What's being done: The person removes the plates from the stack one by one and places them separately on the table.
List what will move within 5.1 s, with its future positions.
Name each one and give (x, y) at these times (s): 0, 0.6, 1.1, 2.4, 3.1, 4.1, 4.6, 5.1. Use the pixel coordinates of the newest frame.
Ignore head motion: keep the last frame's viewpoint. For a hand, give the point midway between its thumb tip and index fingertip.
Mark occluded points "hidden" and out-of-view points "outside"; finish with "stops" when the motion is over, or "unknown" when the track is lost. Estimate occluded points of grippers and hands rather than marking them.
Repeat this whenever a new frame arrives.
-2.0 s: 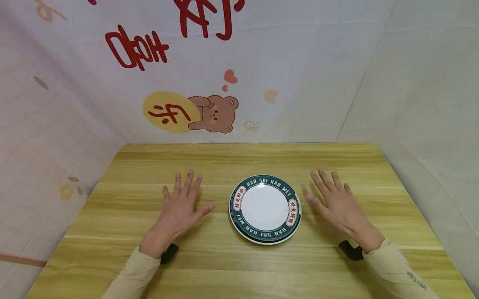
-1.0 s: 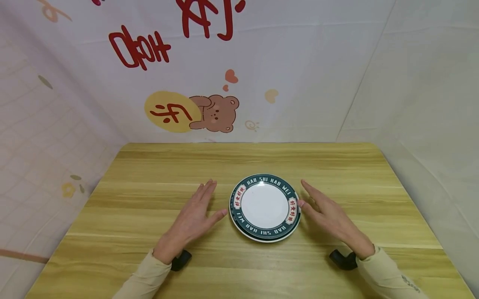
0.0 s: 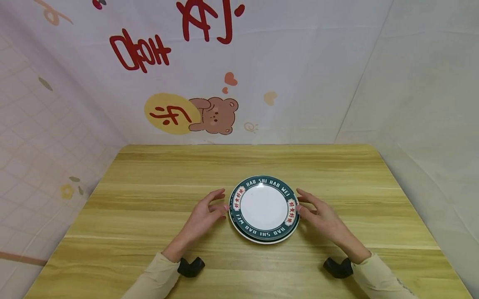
small green-rimmed plate with lettering: (264, 207) (264, 207) (264, 207) (260, 208) (255, 208) (251, 206) (243, 204) (232, 202)
left hand: (227, 198) (230, 200) (233, 203) (233, 205) (227, 205) (222, 205) (215, 206) (200, 204)

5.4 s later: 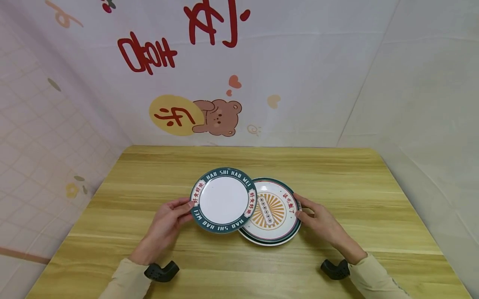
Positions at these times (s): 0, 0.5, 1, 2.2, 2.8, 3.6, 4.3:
small green-rimmed plate with lettering: (224, 199) (208, 195) (195, 190) (172, 181) (170, 181) stops
left hand: (192, 203) (176, 198) (164, 193) (143, 187) (142, 186) stops

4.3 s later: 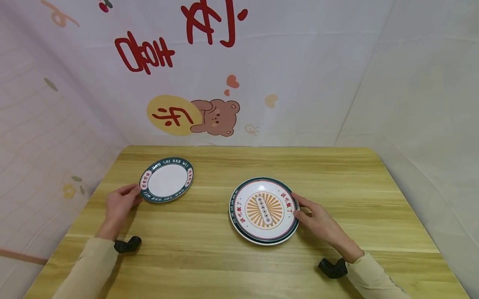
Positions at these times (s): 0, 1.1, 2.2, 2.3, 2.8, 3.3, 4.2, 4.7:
left hand: (137, 186) (171, 184) (219, 200) (222, 200) (235, 205) stops

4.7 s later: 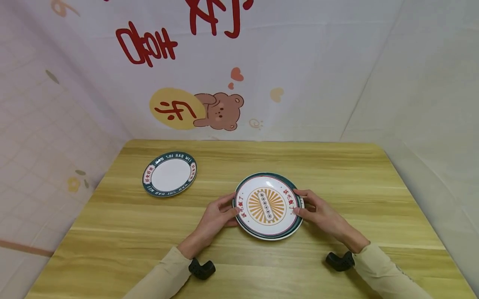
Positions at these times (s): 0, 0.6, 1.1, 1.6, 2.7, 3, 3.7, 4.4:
white plate with orange sunburst: (266, 206) (265, 207) (264, 207) (259, 208) (241, 198) (235, 190) (228, 177) (222, 169)
left hand: (239, 202) (237, 203) (237, 204) (232, 204) (211, 199) (206, 194) (199, 183) (197, 178)

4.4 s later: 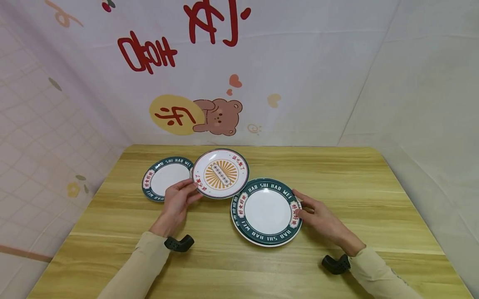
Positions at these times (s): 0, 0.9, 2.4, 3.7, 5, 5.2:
larger green-rimmed plate with lettering: (267, 211) (272, 216) (276, 218) stops
large green-rimmed plate with red ring: (266, 213) (271, 218) stops
left hand: (196, 183) (199, 184) (202, 187) (205, 197) (243, 213) (245, 214)
right hand: (295, 202) (298, 203) (302, 205) (302, 205) (306, 211) (306, 212)

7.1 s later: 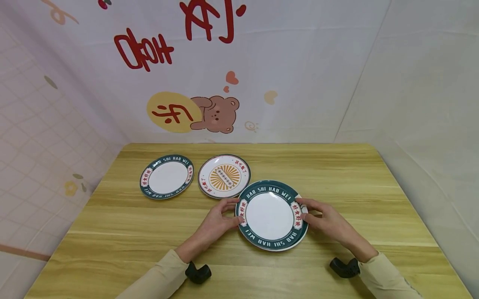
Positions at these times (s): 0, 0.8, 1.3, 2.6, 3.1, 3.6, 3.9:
larger green-rimmed plate with lettering: (270, 216) (265, 219) (259, 219) (242, 218) (229, 219) (212, 220) (200, 219)
left hand: (242, 210) (236, 215) (231, 211) (210, 214) (196, 215) (179, 215) (167, 213)
right hand: (299, 209) (300, 203) (301, 205) (302, 204) (304, 203) stops

